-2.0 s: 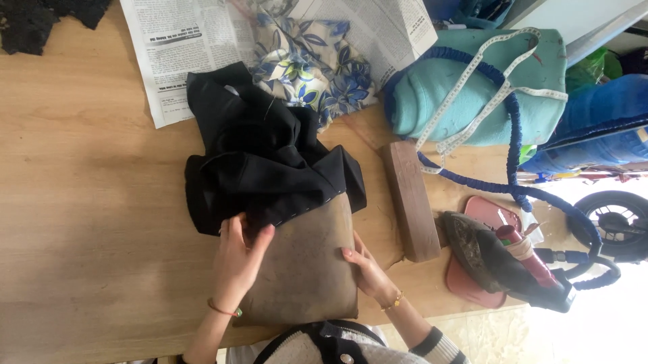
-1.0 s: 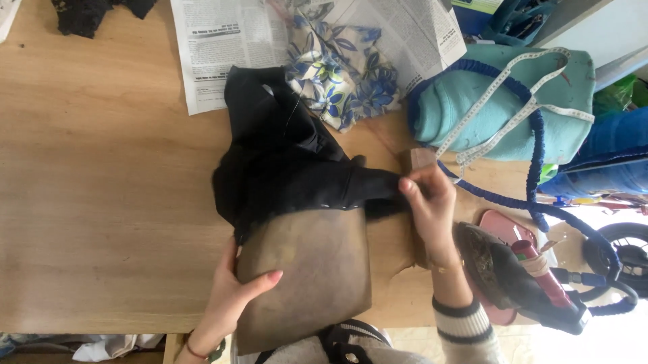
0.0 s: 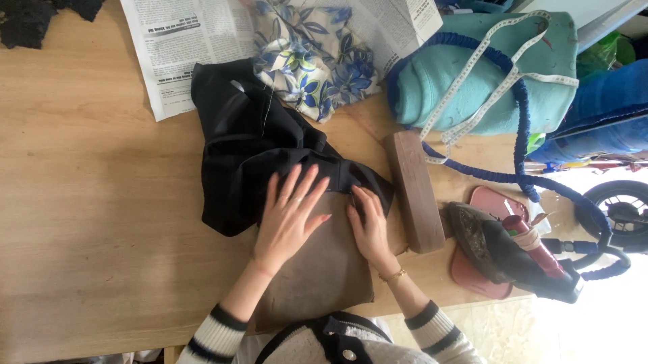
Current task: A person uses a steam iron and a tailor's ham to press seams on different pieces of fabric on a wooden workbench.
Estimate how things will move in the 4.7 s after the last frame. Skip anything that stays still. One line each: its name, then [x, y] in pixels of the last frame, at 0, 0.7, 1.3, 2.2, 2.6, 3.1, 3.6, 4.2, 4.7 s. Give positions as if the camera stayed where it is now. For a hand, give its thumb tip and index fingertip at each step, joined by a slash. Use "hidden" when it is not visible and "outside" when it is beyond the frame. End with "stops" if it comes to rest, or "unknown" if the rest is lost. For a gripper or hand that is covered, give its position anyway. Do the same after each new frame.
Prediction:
black garment: [268, 152] [265, 150] [264, 148] [300, 153] [274, 152] [276, 144] [272, 151] stops
brown tailor's ham: [319, 253] [318, 250] [317, 251] [340, 277] [316, 247] [314, 250] [319, 251] [327, 252] [327, 252]
left hand: [330, 215]/[329, 180] [332, 212]/[328, 178] [315, 179]/[316, 161] [283, 215]/[277, 221] [278, 211]/[271, 201] [290, 200]/[284, 185] [268, 225]/[272, 214] [321, 211]/[323, 196] [319, 210]/[327, 196]
right hand: [350, 207]/[354, 188] [345, 196]/[343, 193] [356, 206]/[357, 197] [397, 263]/[400, 223] [353, 227]/[365, 213] [369, 228]/[370, 210] [351, 232]/[365, 213] [355, 198]/[351, 192] [341, 195]/[344, 195]

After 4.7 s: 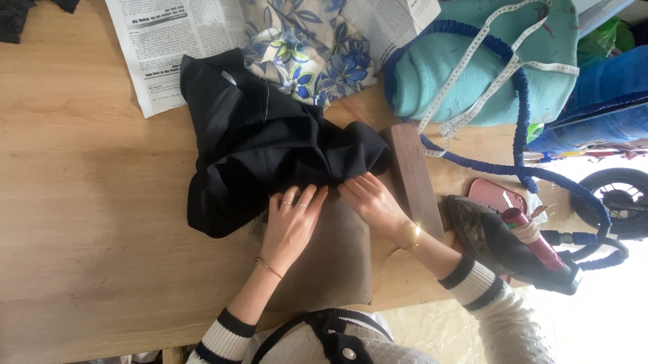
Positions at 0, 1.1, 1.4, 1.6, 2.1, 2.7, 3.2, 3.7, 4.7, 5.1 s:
left hand: [317, 207]/[325, 192] [321, 210]/[328, 190] [322, 210]/[328, 190] [324, 211]/[330, 191] [336, 219]/[337, 191] [322, 188]/[323, 187] [327, 185]/[320, 184] [317, 197]/[325, 181] [327, 215]/[324, 180] [321, 210]/[327, 188]
right hand: [340, 190]/[343, 191] [341, 189]/[343, 192] [341, 189]/[341, 189] [339, 213]/[342, 189] [349, 218]/[350, 196] [339, 194]/[343, 178] [333, 189]/[336, 184] [332, 191]/[332, 188] [332, 213]/[333, 187] [339, 207]/[345, 177]

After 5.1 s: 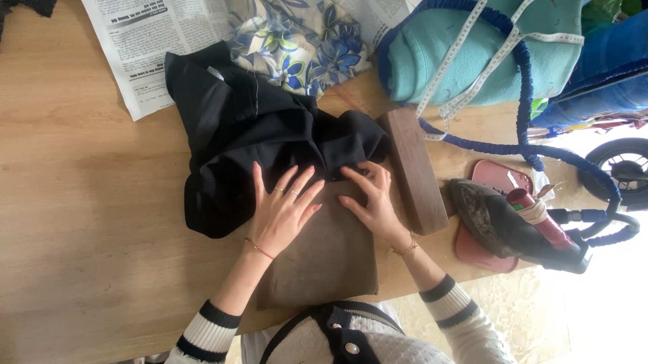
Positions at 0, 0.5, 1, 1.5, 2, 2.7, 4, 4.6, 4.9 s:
black garment: [260, 139] [259, 132] [255, 130] [258, 130] [260, 132] [241, 125] [241, 127] [235, 134] [235, 134]
blue floral cloth: [298, 42] [298, 42] [290, 38] [424, 56] [399, 87] [351, 147] stops
steam iron with red handle: [516, 224] [516, 224] [516, 224] [516, 224] [516, 224] [516, 224] [364, 190] [352, 186] [354, 191]
left hand: [320, 204]/[325, 182] [314, 180]/[319, 176] [312, 182]/[319, 173] [300, 171]/[320, 172] [303, 178]/[323, 170] [292, 177]/[305, 170] [296, 179]/[309, 167] [248, 176]/[262, 162] [221, 213]/[229, 201]
right hand: [339, 200]/[343, 168] [377, 198]/[377, 179] [323, 77]/[329, 63] outside unknown

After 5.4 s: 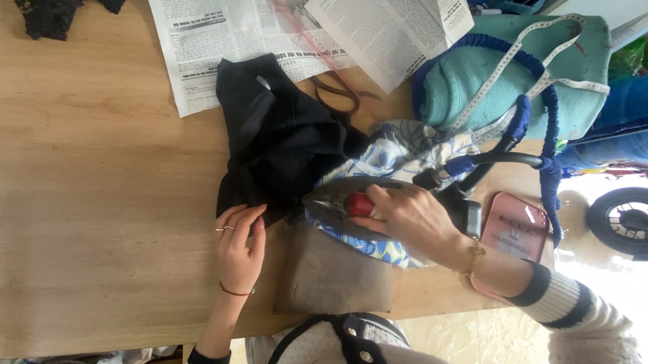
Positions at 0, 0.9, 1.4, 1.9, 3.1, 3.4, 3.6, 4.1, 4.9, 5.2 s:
blue floral cloth: [397, 164] [397, 164] [397, 164] [397, 164] [408, 197] [409, 196] [436, 192] [335, 141] [100, 23] [100, 23]
steam iron with red handle: [375, 207] [366, 204] [408, 207] [364, 205] [518, 269] [540, 270] [533, 264] [546, 270] stops
wooden clapper block: [445, 205] [445, 205] [445, 205] [445, 205] [445, 205] [445, 205] [445, 205] [445, 205] [403, 195] [363, 207]
left hand: [259, 218]/[265, 208] [272, 220]/[278, 210] [267, 220]/[273, 210] [265, 220]/[271, 211] [349, 244]/[354, 229] [349, 226]/[355, 228] [384, 172]/[377, 177] unknown
right hand: [355, 222]/[373, 202] [347, 221]/[365, 199] [392, 216]/[411, 199] [343, 222]/[360, 199] [530, 256]/[517, 261] [562, 256]/[556, 270] [555, 255]/[543, 262] [467, 222]/[482, 203] [385, 217]/[387, 185] [332, 226]/[313, 213]

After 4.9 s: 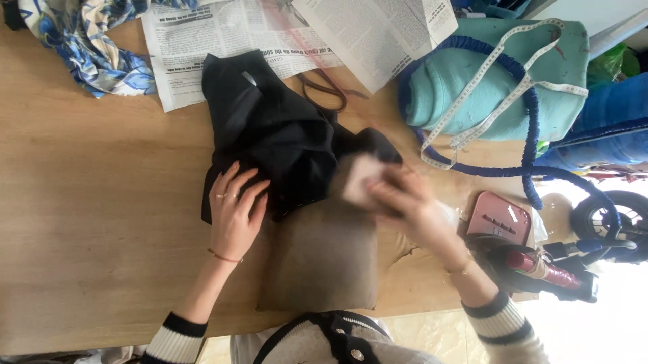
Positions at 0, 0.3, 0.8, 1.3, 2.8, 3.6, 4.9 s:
black garment: [278, 136] [279, 135] [276, 129] [283, 139] [198, 137] [234, 166] [286, 174]
brown tailor's ham: [319, 255] [319, 255] [319, 255] [319, 255] [362, 233] [382, 256] [382, 256]
wooden clapper block: [390, 192] [350, 204] [360, 200] [424, 185] [435, 200] stops
left hand: [265, 195]/[269, 183] [260, 187]/[264, 176] [313, 152]/[315, 139] [343, 158]/[335, 156] [145, 130]/[154, 4] [188, 105]/[170, 66] [327, 206]/[328, 167]
right hand: [373, 214]/[374, 183] [319, 223]/[300, 210] [337, 213]/[330, 195] [406, 183]/[421, 157] [385, 206]/[382, 196] [329, 195]/[327, 202] [349, 181]/[340, 184]

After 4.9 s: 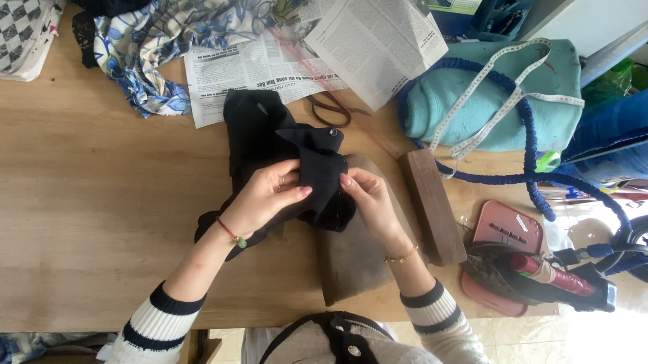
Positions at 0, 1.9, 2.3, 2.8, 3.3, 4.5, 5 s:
black garment: [283, 167] [173, 68] [275, 175] [279, 177] [279, 180] [280, 185] [281, 185]
left hand: [316, 192]/[319, 161] [20, 31]/outside [301, 287]/[308, 271] [370, 217]/[372, 204] [365, 210]/[371, 198] [354, 314]/[347, 286] [382, 265]/[382, 231]
right hand: [338, 174]/[331, 178] outside [424, 202]/[420, 190] [410, 235]/[391, 222] [400, 252]/[410, 235] [380, 225]/[383, 218] [387, 220]/[400, 202]

